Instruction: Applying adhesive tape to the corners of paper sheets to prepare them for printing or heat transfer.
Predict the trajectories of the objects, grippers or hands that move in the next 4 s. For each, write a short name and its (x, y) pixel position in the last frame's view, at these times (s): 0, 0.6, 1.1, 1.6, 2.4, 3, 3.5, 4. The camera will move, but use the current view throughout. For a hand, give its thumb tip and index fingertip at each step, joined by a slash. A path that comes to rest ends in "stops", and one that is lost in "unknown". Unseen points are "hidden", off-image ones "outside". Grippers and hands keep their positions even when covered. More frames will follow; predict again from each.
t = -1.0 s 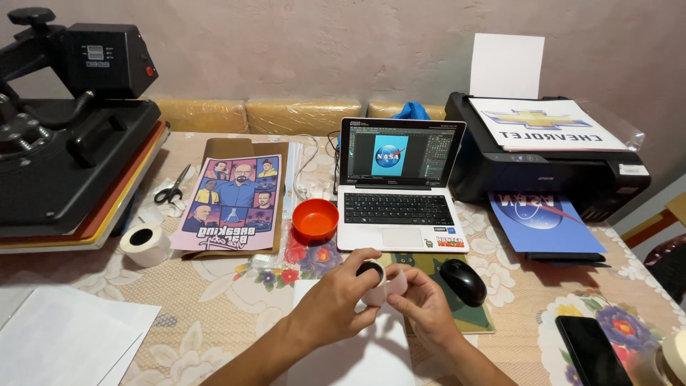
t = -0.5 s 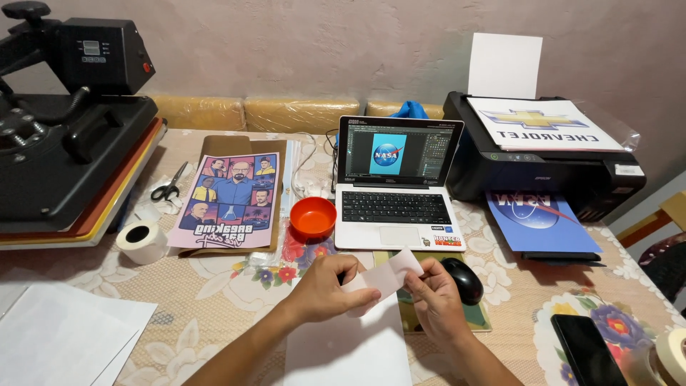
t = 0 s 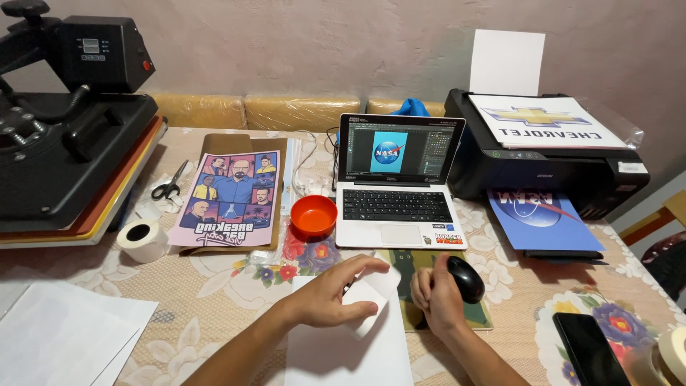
white tape roll with loose end: (364, 301) (369, 301) (367, 302) (367, 301) (361, 297) (290, 287) (287, 283) (252, 259)
left hand: (375, 308)/(389, 272) (378, 314)/(392, 265) (372, 314)/(387, 269) (371, 315)/(384, 266) (366, 309)/(376, 262) (299, 287)/(301, 248) (296, 279)/(294, 252) (261, 265)/(251, 244)
right hand: (439, 257)/(427, 294) (391, 284)/(385, 271) (390, 284)/(384, 276) (391, 281)/(388, 276) (396, 280)/(393, 278) (385, 288)/(386, 286) (346, 275)/(346, 274) (228, 239)/(222, 229)

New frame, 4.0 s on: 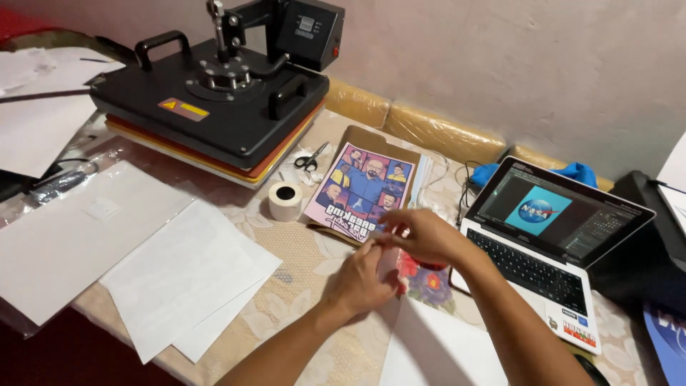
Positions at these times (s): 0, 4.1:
white tape roll with loose end: (388, 264) (377, 287)
black-handled scissors: (311, 159) (483, 350)
left hand: (396, 274)/(390, 249) (498, 340)/(504, 367)
right hand: (384, 239)/(376, 225) outside

